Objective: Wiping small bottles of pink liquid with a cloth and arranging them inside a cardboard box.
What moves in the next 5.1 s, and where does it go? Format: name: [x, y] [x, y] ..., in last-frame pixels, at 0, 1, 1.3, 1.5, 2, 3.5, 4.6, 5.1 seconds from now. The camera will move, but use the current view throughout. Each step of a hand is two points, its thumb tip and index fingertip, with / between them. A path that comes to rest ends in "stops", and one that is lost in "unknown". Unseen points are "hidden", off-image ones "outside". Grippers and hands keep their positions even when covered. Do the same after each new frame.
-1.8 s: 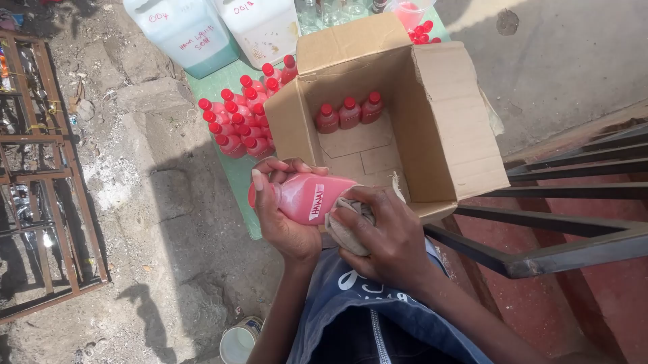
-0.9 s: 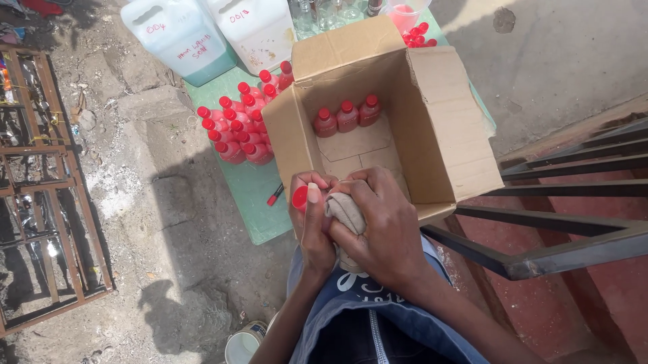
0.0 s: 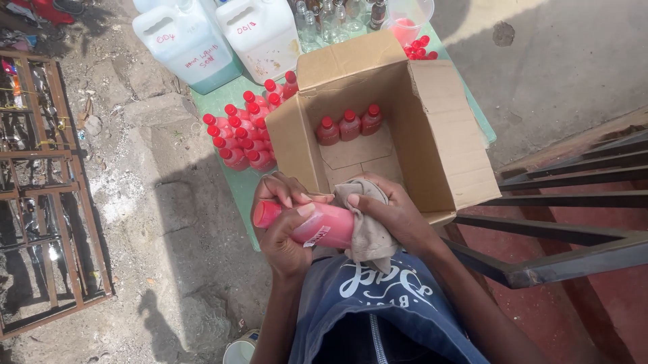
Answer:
small red-capped bottle of pink liquid: [312, 222] [308, 212] [279, 215] [293, 215] [292, 225] [298, 200] [308, 216] [283, 215]
beige wiping cloth: [366, 221] [335, 232] [331, 253] [343, 247] [347, 262] [337, 236] [335, 215] [326, 213]
left hand: [309, 211]/[289, 208] [287, 193]/[299, 183] [216, 187]/[242, 163] [249, 191]/[273, 174] [243, 200]/[275, 178] [252, 198]/[279, 173] [284, 214]/[310, 173] [262, 206]/[271, 189]
right hand: [351, 200]/[341, 187] [324, 252]/[320, 219] [335, 258]/[316, 253] [337, 265]/[329, 241] [338, 240]/[329, 218] [327, 244]/[319, 230] [318, 201]/[318, 191] [313, 216]/[315, 190]

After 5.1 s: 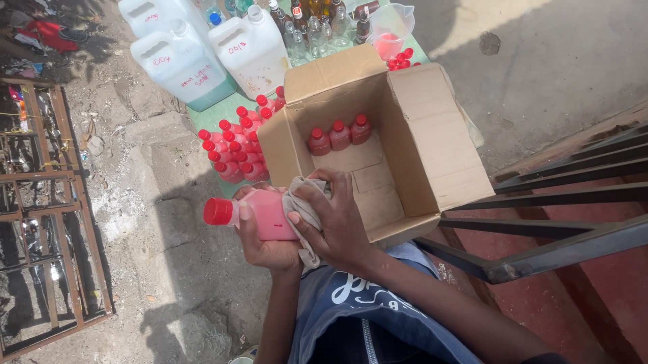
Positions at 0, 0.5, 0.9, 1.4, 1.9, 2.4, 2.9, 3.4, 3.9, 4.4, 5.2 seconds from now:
small red-capped bottle of pink liquid: [263, 214] [283, 214] [283, 211] [266, 198] [305, 209] [295, 221] [309, 216] [312, 232] [315, 223] [324, 188] [309, 160]
beige wiping cloth: [305, 211] [331, 246] [332, 219] [310, 219] [339, 207] [323, 194] [341, 187] [337, 220] [360, 237] [360, 198] [318, 155]
left hand: [243, 206]/[252, 190] [264, 214]/[273, 185] [280, 218]/[276, 187] [254, 191]/[247, 177] [345, 214]/[285, 177] [332, 237]/[309, 205] [319, 237]/[300, 193] [321, 237]/[301, 212] [322, 233]/[300, 196] [318, 221]/[276, 178] [242, 260]/[212, 249]
right hand: [292, 214]/[293, 189] [307, 191]/[293, 201] [317, 176]/[305, 186] [302, 202]/[299, 183] [324, 183]/[320, 174] [310, 211]/[295, 201] [348, 187]/[333, 176] [320, 192]/[324, 199] [327, 224]/[332, 218] [336, 188]/[345, 174] [315, 158]/[316, 156]

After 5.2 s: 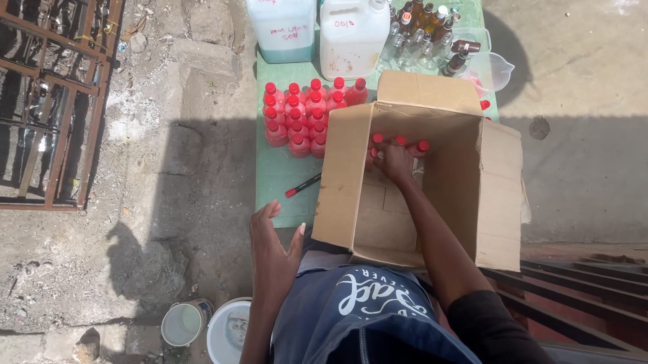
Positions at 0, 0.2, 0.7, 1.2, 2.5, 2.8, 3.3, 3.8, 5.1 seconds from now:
small red-capped bottle of pink liquid: [299, 146] [299, 146] [299, 146] [299, 146] [268, 167] [291, 198] [328, 206] [350, 213] [347, 209]
beige wiping cloth: [382, 158] [379, 158] [390, 154] [438, 205] [468, 234] [451, 222] [398, 229] [410, 217] [390, 245]
left hand: [301, 227]/[276, 203] [301, 230]/[279, 206] [312, 220]/[293, 198] [299, 180]/[282, 164] [253, 156]/[246, 158] [255, 162]/[280, 165] [308, 164]/[334, 170] [349, 166]/[366, 174] [333, 183]/[350, 183]
right hand: [377, 160]/[379, 158] [373, 161]/[374, 159] [385, 157]/[390, 149] [423, 213]/[452, 192] [507, 231]/[497, 212] [506, 203]/[457, 181] [389, 245]/[387, 205] [397, 219]/[404, 190] [387, 249]/[375, 228]

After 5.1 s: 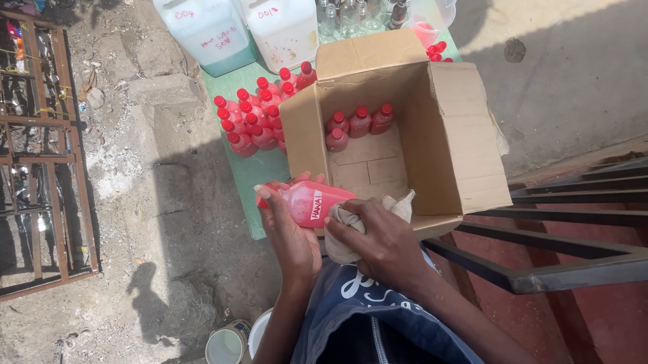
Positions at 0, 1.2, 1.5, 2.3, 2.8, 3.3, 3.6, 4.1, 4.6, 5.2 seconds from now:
small red-capped bottle of pink liquid: [311, 204] [316, 204] [318, 217] [314, 222] [292, 200] [277, 196] [306, 207] [328, 229] [319, 180] [317, 189]
beige wiping cloth: [347, 232] [352, 211] [336, 207] [346, 207] [376, 201] [362, 213] [379, 211] [379, 244] [373, 213] [359, 197]
left hand: [261, 192]/[286, 184] [292, 174]/[326, 171] [296, 186]/[312, 182] [283, 189]/[289, 185] [244, 180]/[246, 173] [214, 181]/[225, 173] [267, 174]/[261, 170] [323, 202]/[320, 169] [316, 218]/[308, 157] [302, 195]/[299, 163]
right hand: [347, 236]/[325, 221] [339, 235]/[324, 205] [323, 229]/[315, 189] [338, 218]/[327, 182] [374, 219]/[368, 185] [361, 232]/[348, 204] [383, 204]/[371, 179] [363, 269]/[337, 211] [337, 242]/[367, 180] [350, 211]/[349, 169]

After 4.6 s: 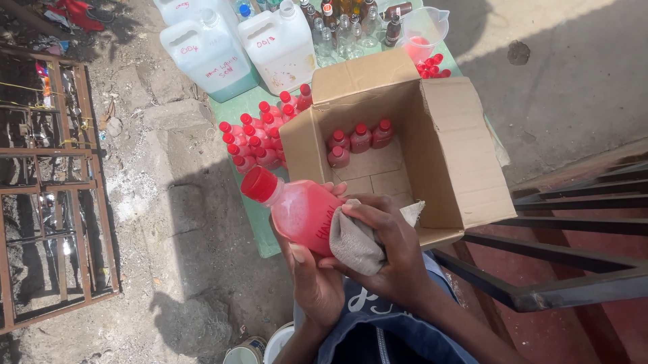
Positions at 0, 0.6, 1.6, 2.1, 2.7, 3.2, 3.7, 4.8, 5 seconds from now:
small red-capped bottle of pink liquid: [302, 212] [305, 218] [312, 216] [305, 206] [317, 202] [321, 226] [344, 225] [317, 229] [303, 221]
beige wiping cloth: [357, 241] [348, 222] [343, 229] [334, 246] [325, 251] [347, 206] [371, 233] [350, 214] [339, 241]
left hand: [296, 252]/[293, 189] [287, 227]/[288, 192] [291, 221]/[299, 194] [287, 218]/[300, 197] [302, 218]/[319, 203] [296, 225]/[321, 204] [334, 236]/[333, 213] [293, 240]/[305, 207] [280, 240]/[289, 204]
right hand: [324, 270]/[350, 209] [341, 236]/[336, 196] [345, 234]/[333, 213] [338, 237]/[323, 235] [314, 296]/[305, 242] [334, 199]/[335, 187] [359, 168]/[359, 197] [349, 219]/[335, 200] [339, 226]/[325, 210]

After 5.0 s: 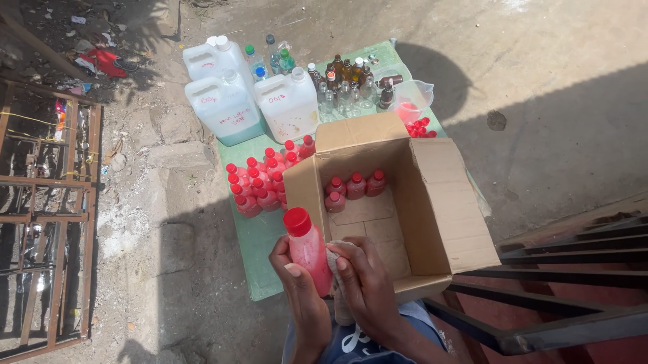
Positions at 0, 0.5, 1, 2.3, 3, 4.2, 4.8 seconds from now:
small red-capped bottle of pink liquid: [309, 254] [319, 250] [337, 255] [329, 277] [316, 276] [354, 202] [347, 200]
beige wiping cloth: [340, 275] [345, 273] [350, 303] [347, 235] [416, 246] [381, 223] [366, 213]
left hand: [289, 269]/[295, 239] [310, 266]/[306, 241] [293, 290]/[288, 227] [300, 247]/[337, 238] [297, 262]/[316, 274] [225, 289]/[229, 272] [228, 289]/[225, 278]
right hand: [342, 260]/[329, 246] [343, 259]/[334, 248] [352, 259]/[348, 236] [336, 254]/[324, 238] [390, 240]/[410, 252] [357, 198]/[366, 197] [348, 198]/[357, 192]

